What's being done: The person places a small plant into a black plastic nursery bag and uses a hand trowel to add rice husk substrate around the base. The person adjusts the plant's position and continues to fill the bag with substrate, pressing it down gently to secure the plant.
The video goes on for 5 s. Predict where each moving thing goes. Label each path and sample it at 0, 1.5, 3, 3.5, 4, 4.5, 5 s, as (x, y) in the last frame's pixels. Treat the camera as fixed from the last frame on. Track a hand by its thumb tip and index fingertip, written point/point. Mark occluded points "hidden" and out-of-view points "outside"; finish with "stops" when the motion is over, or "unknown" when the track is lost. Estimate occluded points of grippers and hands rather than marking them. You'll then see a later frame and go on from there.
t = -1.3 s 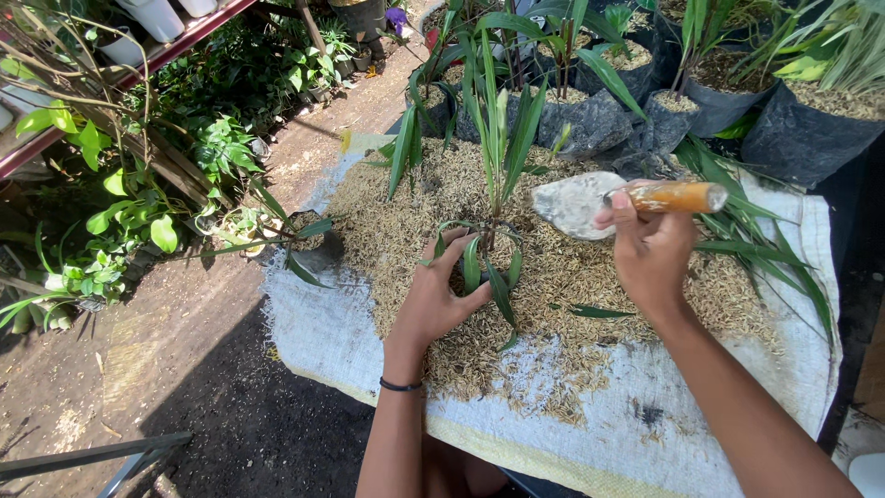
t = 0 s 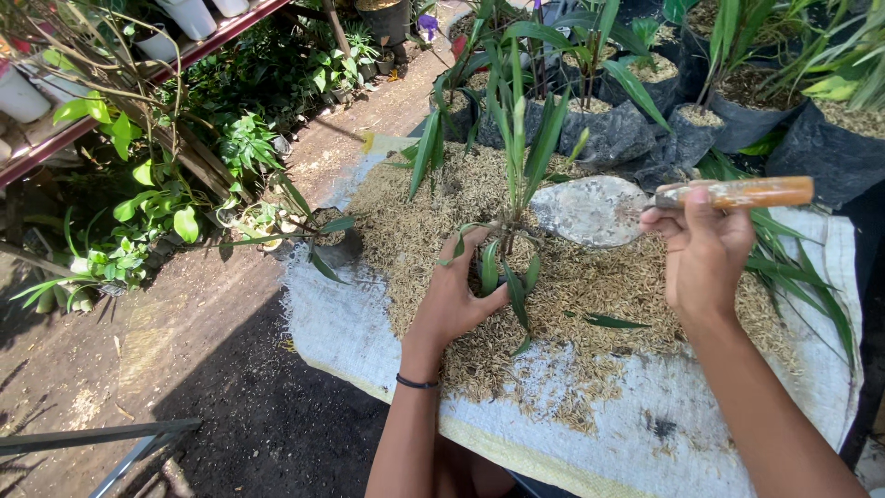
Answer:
metal hand trowel with wooden handle: (636, 208) (627, 212) (650, 213) (663, 227) (659, 236) (647, 230) (644, 227)
left hand: (516, 286)/(497, 227) (511, 285)/(490, 228) (512, 287)/(499, 228) (511, 284)/(497, 230) (519, 294)/(504, 230) (509, 286)/(489, 245) (487, 257)/(483, 244)
right hand: (695, 189)/(695, 189) (689, 197)/(688, 191) (719, 193)/(729, 186) (745, 194)/(742, 188) (732, 193)/(730, 189) (718, 188)/(715, 189) (717, 189)/(716, 189)

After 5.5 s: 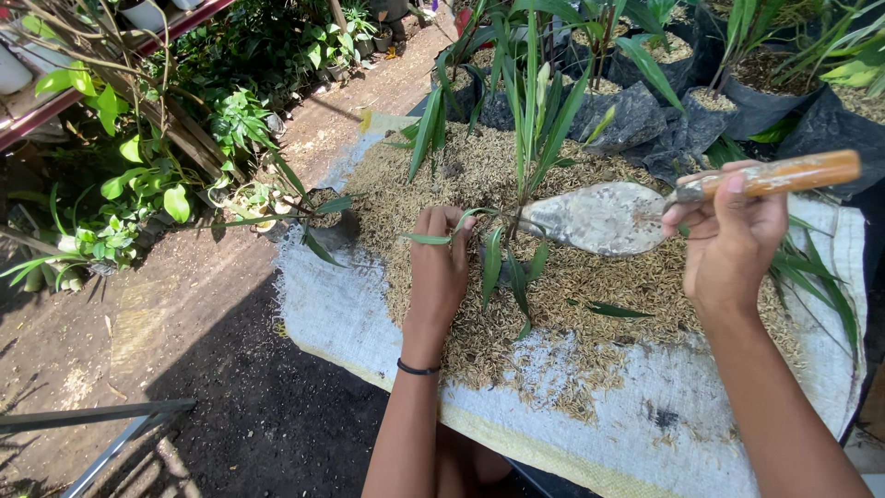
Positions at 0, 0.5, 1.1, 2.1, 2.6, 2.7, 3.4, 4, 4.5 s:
metal hand trowel with wooden handle: (650, 213) (651, 210) (671, 210) (662, 229) (667, 192) (655, 195) (670, 193) (701, 185) (673, 196)
left hand: (470, 223)/(467, 222) (460, 236)/(487, 208) (462, 259)/(496, 225) (472, 259)/(504, 217) (465, 251)/(488, 208) (470, 248)/(494, 208) (463, 256)/(487, 204) (469, 261)/(503, 215) (499, 259)/(508, 226)
right hand: (729, 174)/(728, 176) (732, 176)/(728, 176) (753, 169)/(752, 171) (734, 176)/(726, 178) (706, 171)/(720, 166) (693, 174)/(706, 172) (749, 179)/(753, 172) (752, 165)/(765, 163) (745, 167)/(739, 175)

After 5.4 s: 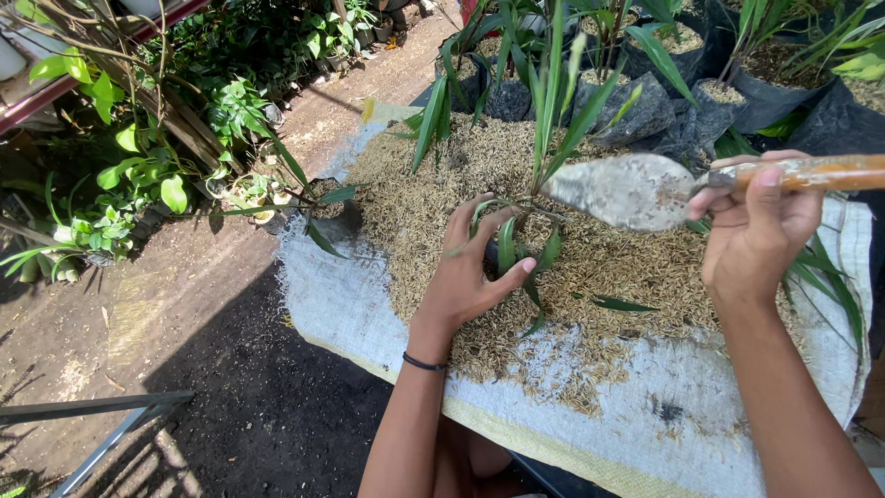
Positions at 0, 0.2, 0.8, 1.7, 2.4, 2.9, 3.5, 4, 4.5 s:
metal hand trowel with wooden handle: (680, 188) (675, 187) (684, 181) (648, 206) stops
left hand: (530, 263)/(519, 212) (531, 261)/(513, 216) (536, 259)/(526, 210) (502, 282)/(501, 230) (518, 298)/(517, 243) (519, 291)/(517, 239) (516, 290)/(517, 246) (512, 284)/(514, 246) (512, 273)/(506, 226)
right hand: (764, 167)/(767, 165) (747, 167)/(750, 162) (752, 158)/(752, 159) (571, 272)/(533, 245) (567, 272)/(546, 225) (558, 282)/(530, 237) (555, 285)/(530, 235) (569, 264)/(558, 204) (557, 280)/(540, 218)

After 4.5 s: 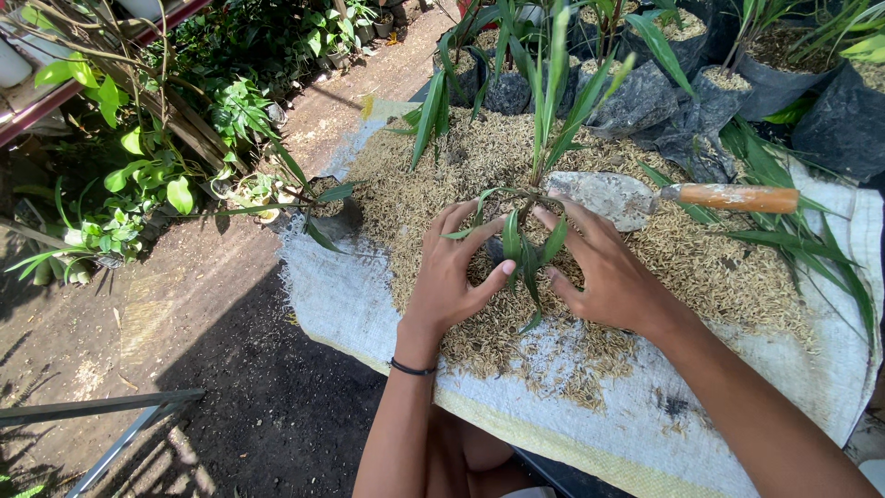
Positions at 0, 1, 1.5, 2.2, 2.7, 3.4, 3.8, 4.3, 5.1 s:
left hand: (511, 268)/(504, 222) (520, 261)/(500, 201) (552, 288)/(514, 194) (549, 282)/(507, 195) (513, 242)/(510, 207) (511, 237)/(505, 194) (512, 248)/(509, 200) (520, 255)/(506, 196) (509, 270)/(504, 239)
right hand: (557, 275)/(539, 213) (551, 266)/(544, 205) (556, 263)/(541, 217) (579, 260)/(542, 216) (572, 261)/(546, 208) (569, 271)/(535, 208) (564, 270)/(534, 208) stops

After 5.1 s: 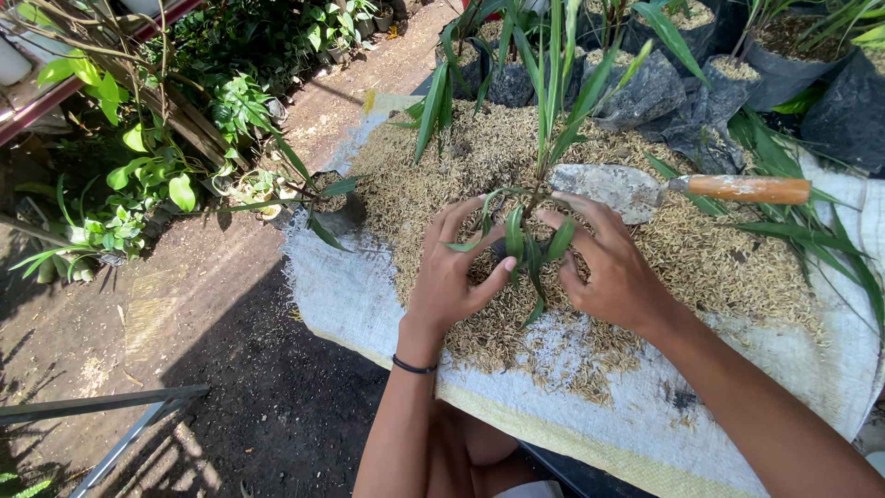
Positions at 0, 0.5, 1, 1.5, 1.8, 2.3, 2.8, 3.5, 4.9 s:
left hand: (514, 264)/(509, 233) (523, 263)/(519, 246) (497, 259)/(519, 240) (515, 255)/(510, 216) (527, 262)/(514, 207) (527, 255)/(507, 189) (517, 253)/(490, 183) (523, 257)/(516, 208) (511, 249)/(516, 239)
right hand: (570, 257)/(542, 222) (554, 259)/(547, 252) (546, 268)/(544, 257) (556, 266)/(551, 204) (553, 261)/(558, 193) (574, 258)/(552, 192) (577, 262)/(562, 214) (571, 278)/(541, 203) (567, 275)/(530, 219)

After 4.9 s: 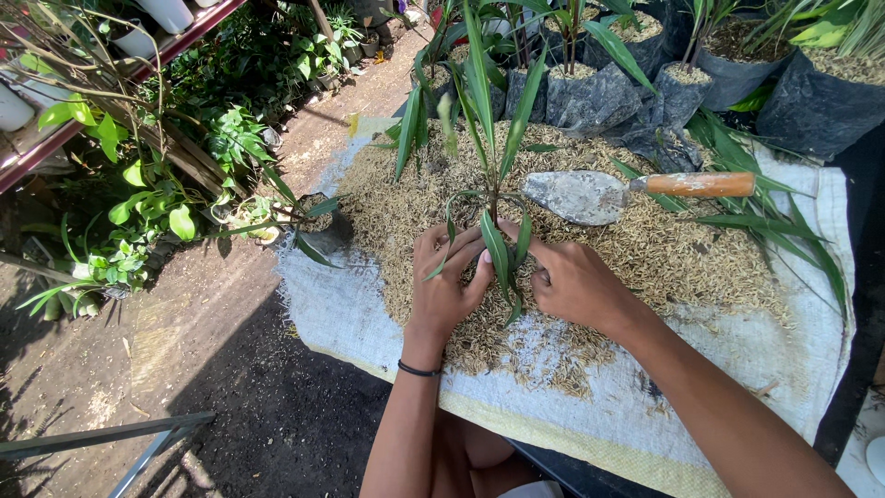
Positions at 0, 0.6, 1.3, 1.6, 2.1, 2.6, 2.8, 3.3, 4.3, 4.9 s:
left hand: (487, 255)/(491, 246) (489, 256)/(489, 250) (462, 256)/(471, 238) (476, 262)/(483, 244) (497, 258)/(491, 247) (494, 260)/(477, 217) (486, 255)/(473, 214) (496, 254)/(485, 209) (485, 267)/(483, 241) (495, 259)/(486, 239)
right hand: (542, 277)/(503, 226) (541, 272)/(507, 223) (545, 258)/(521, 236) (541, 253)/(525, 240) (533, 252)/(527, 244) (553, 258)/(527, 227) (559, 256)/(532, 226) (551, 263)/(523, 226) (546, 266)/(510, 218) (534, 274)/(509, 242)

